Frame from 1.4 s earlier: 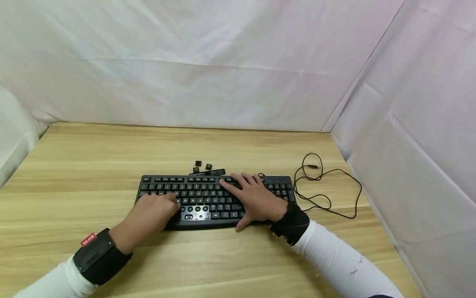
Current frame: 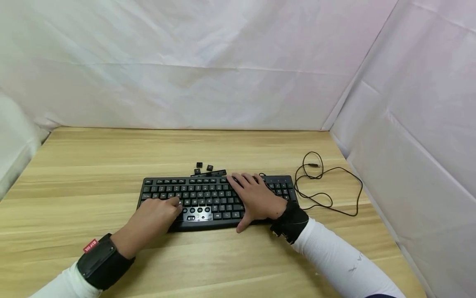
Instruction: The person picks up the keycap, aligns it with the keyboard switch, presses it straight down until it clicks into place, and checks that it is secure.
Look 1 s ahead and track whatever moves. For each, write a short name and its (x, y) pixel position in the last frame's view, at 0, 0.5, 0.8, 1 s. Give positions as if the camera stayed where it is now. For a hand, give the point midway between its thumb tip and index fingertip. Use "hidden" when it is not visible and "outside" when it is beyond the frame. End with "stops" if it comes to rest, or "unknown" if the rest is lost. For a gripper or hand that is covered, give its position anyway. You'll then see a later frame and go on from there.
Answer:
left hand: (171, 215) (171, 219) (177, 211) (189, 185)

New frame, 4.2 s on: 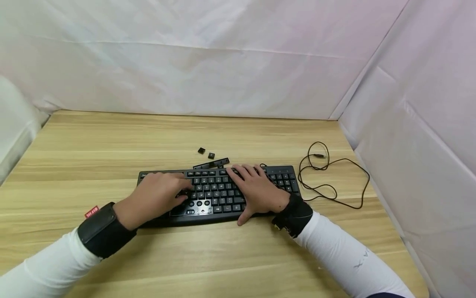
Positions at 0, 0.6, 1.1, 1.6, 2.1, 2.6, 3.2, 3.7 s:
small black keycap: (187, 193) (186, 203) stops
left hand: (188, 195) (184, 209) (184, 209) (184, 209) (183, 209) (182, 208) (176, 181) (175, 183)

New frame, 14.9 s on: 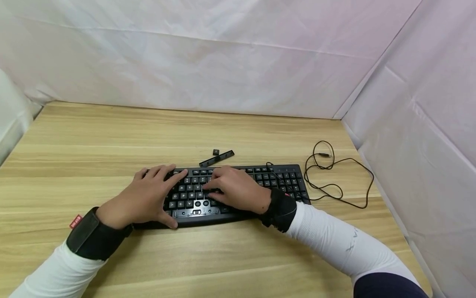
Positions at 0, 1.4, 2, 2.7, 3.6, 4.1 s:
small black keycap: (208, 191) (197, 202) stops
right hand: (205, 193) (195, 205) (194, 206) (196, 209) (198, 209) (210, 180)

